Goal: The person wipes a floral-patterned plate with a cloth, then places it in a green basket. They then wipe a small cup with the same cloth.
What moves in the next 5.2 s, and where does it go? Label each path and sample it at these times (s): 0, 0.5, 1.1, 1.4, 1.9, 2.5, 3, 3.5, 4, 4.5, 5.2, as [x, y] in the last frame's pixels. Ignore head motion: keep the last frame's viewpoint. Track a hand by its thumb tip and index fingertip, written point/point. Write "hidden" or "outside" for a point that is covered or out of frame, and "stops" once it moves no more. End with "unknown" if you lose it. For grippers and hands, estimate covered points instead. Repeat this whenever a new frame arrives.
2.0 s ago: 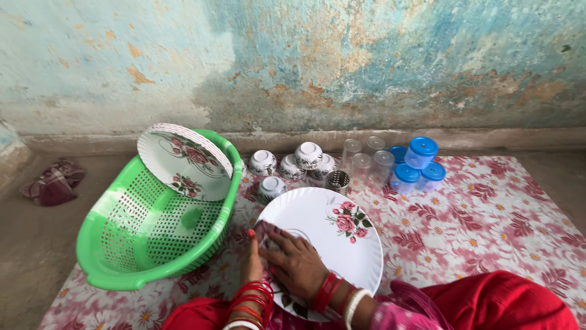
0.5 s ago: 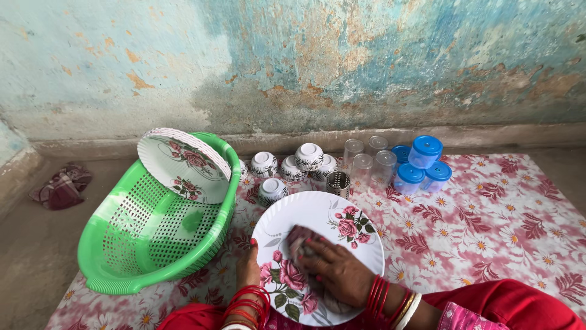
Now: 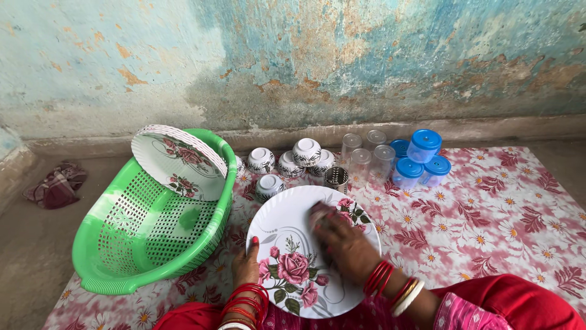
white rose-patterned plate: [314, 251] [313, 253] [314, 252] [314, 251] [317, 251] [314, 253] [314, 255] [315, 253] [317, 257] [328, 265] [324, 259]
checked maroon wiping cloth: [321, 218] [333, 210] [322, 213] [324, 218] [267, 238] [330, 198] [294, 245] [289, 194] [338, 223] [303, 228] [332, 199]
left hand: [256, 240]/[260, 243] [258, 240]/[262, 244] [259, 240]/[262, 243] [258, 239]/[261, 241] [257, 236]/[265, 241] [256, 236]/[265, 246] [255, 238]/[262, 244] [256, 236]/[266, 253] [256, 240]/[254, 231] [255, 237]/[261, 248] [263, 236]/[271, 253]
right hand: [331, 254]/[318, 229] [336, 242]/[325, 216] [328, 248]/[318, 226] [330, 252]/[319, 227] [276, 272]/[261, 247] [318, 224]/[323, 200] [292, 289]/[290, 255] [278, 223]/[283, 197] [321, 252]/[330, 223] [306, 262]/[298, 235] [320, 223]/[330, 198]

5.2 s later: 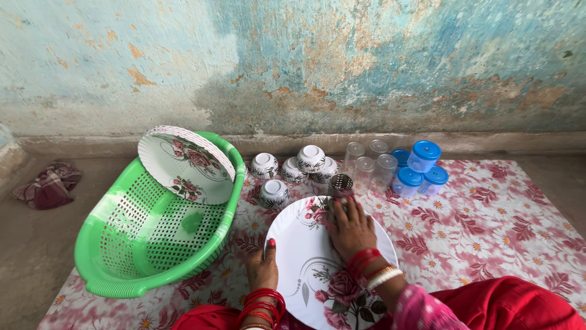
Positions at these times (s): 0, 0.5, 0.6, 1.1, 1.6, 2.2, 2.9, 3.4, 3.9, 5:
checked maroon wiping cloth: [340, 204] [302, 244] [288, 241] [327, 198] [356, 236] [288, 216] [355, 229] [295, 239] [340, 217] [286, 241]
left hand: [272, 239]/[278, 256] [270, 240]/[273, 248] [270, 241]/[275, 250] [271, 241]/[276, 247] [269, 243]/[271, 247] [271, 242]/[273, 252] [268, 243]/[269, 251] [268, 245]/[267, 250] [266, 244]/[265, 250] [269, 239]/[276, 243]
right hand: [328, 226]/[337, 202] [299, 283]/[301, 249] [286, 279]/[286, 245] [314, 219]/[324, 196] [337, 259]/[352, 234] [280, 241]/[283, 216] [336, 252]/[350, 228] [288, 272]/[289, 243] [327, 239]/[334, 217] [296, 283]/[283, 252]

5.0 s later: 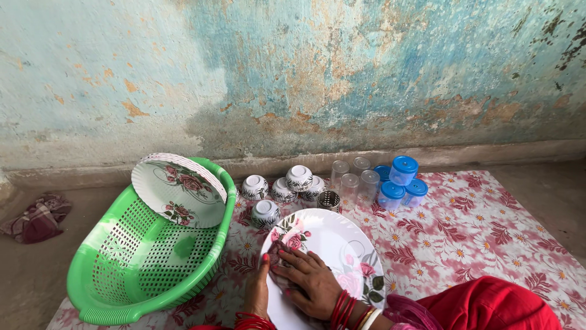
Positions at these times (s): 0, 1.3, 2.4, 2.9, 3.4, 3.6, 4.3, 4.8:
white rose-patterned plate: [320, 270] [284, 250] [187, 180] [152, 191] [176, 197] [179, 196] [184, 191] [185, 194]
checked maroon wiping cloth: [279, 255] [358, 266] [280, 228] [233, 222] [237, 231] [235, 227] [227, 206] [226, 195]
left hand: [263, 256]/[271, 260] [223, 263]/[239, 260] [116, 205]/[117, 199] [82, 192]/[78, 194] [122, 189]/[116, 186] [130, 187]/[123, 184] [148, 173]/[140, 164] [166, 177]/[151, 161]
right hand: [290, 294]/[277, 266] [343, 234]/[344, 233] [256, 183]/[260, 171] [215, 199]/[225, 196] [221, 207]/[225, 196] [222, 207]/[225, 197] [223, 205]/[226, 198] [216, 195]/[225, 184]

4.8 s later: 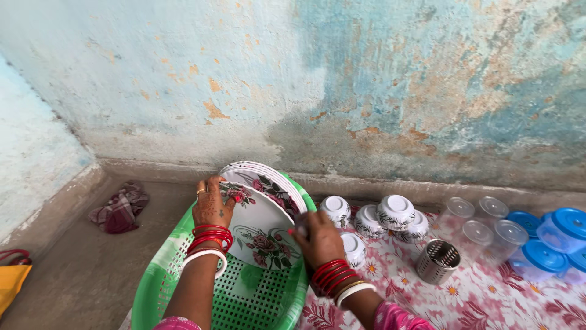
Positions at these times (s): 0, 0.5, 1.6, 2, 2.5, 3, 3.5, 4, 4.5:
white rose-patterned plate: [255, 225] [252, 220] [252, 243] [252, 238] [226, 216] [240, 208] [241, 210] [255, 220] [253, 227]
checked maroon wiping cloth: [305, 234] [305, 244] [315, 243] [317, 245] [304, 202] [301, 215] [309, 226] [404, 302] outside
stack of rose-patterned plates: [266, 187] [262, 185] [254, 208] [259, 206] [228, 202] [239, 185] [243, 188] [259, 204] [259, 204]
left hand: [235, 199]/[220, 179] [239, 194]/[230, 173] [276, 249]/[232, 248] [272, 244]/[233, 241] [269, 223]/[240, 217] [281, 226]/[242, 213] [279, 225]/[237, 213] [266, 234]/[230, 219] [288, 270]/[261, 250]
right hand: [293, 233]/[304, 218] [284, 230]/[299, 193] [290, 218]/[301, 195] [283, 216]/[297, 189] [257, 201]/[253, 186] [266, 188]/[267, 171] [273, 203]/[277, 163] [385, 262]/[392, 237] [417, 294]/[418, 280]

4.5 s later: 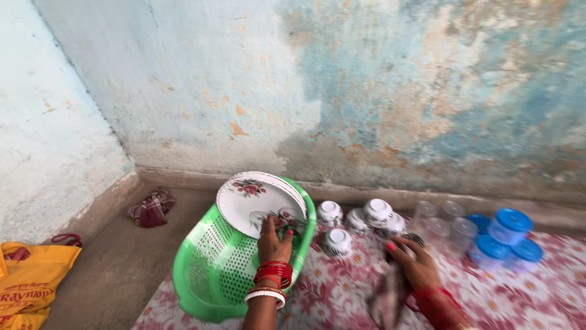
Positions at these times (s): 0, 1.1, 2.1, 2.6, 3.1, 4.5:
checked maroon wiping cloth: [391, 291] [343, 233] [425, 263] [428, 258] [424, 240] [423, 249]
small white leaf-patterned cup: [337, 243] [337, 243] [337, 243] [337, 243] [337, 243] [362, 265]
left hand: [291, 231]/[269, 214] outside/[329, 319] [370, 276]/[362, 269] [361, 276]/[355, 255] [350, 250]/[339, 222] [369, 282]/[352, 246]
right hand: [393, 248]/[394, 240] [349, 227]/[353, 221] [430, 256]/[424, 249] [429, 251]/[426, 242] [429, 233]/[424, 227] [425, 242]/[420, 232]

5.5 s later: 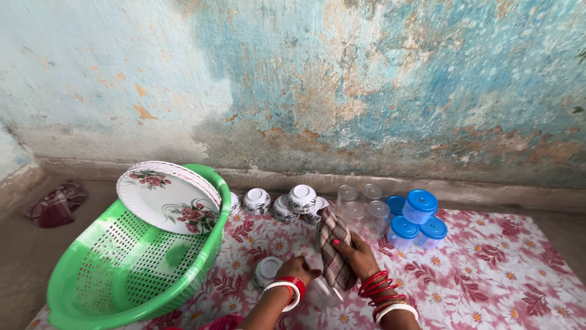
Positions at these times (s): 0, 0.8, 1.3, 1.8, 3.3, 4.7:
checked maroon wiping cloth: [336, 250] [355, 255] [337, 246] [332, 242] [335, 272] [303, 279]
small white leaf-patterned cup: [269, 272] [269, 272] [277, 272] [278, 243] [311, 244] [296, 268]
clear plastic tumbler: [322, 288] [309, 278] [309, 278] [309, 278] [309, 278] hidden
left hand: [320, 273]/[306, 268] [295, 281]/[292, 253] [278, 293]/[277, 255] [267, 241]/[273, 237] [306, 231]/[306, 229] [293, 269]/[286, 251]
right hand: [338, 243]/[338, 233] [351, 246]/[358, 230] [339, 239]/[341, 230] [331, 236]/[336, 219] [328, 247]/[318, 231] [297, 298]/[299, 280]

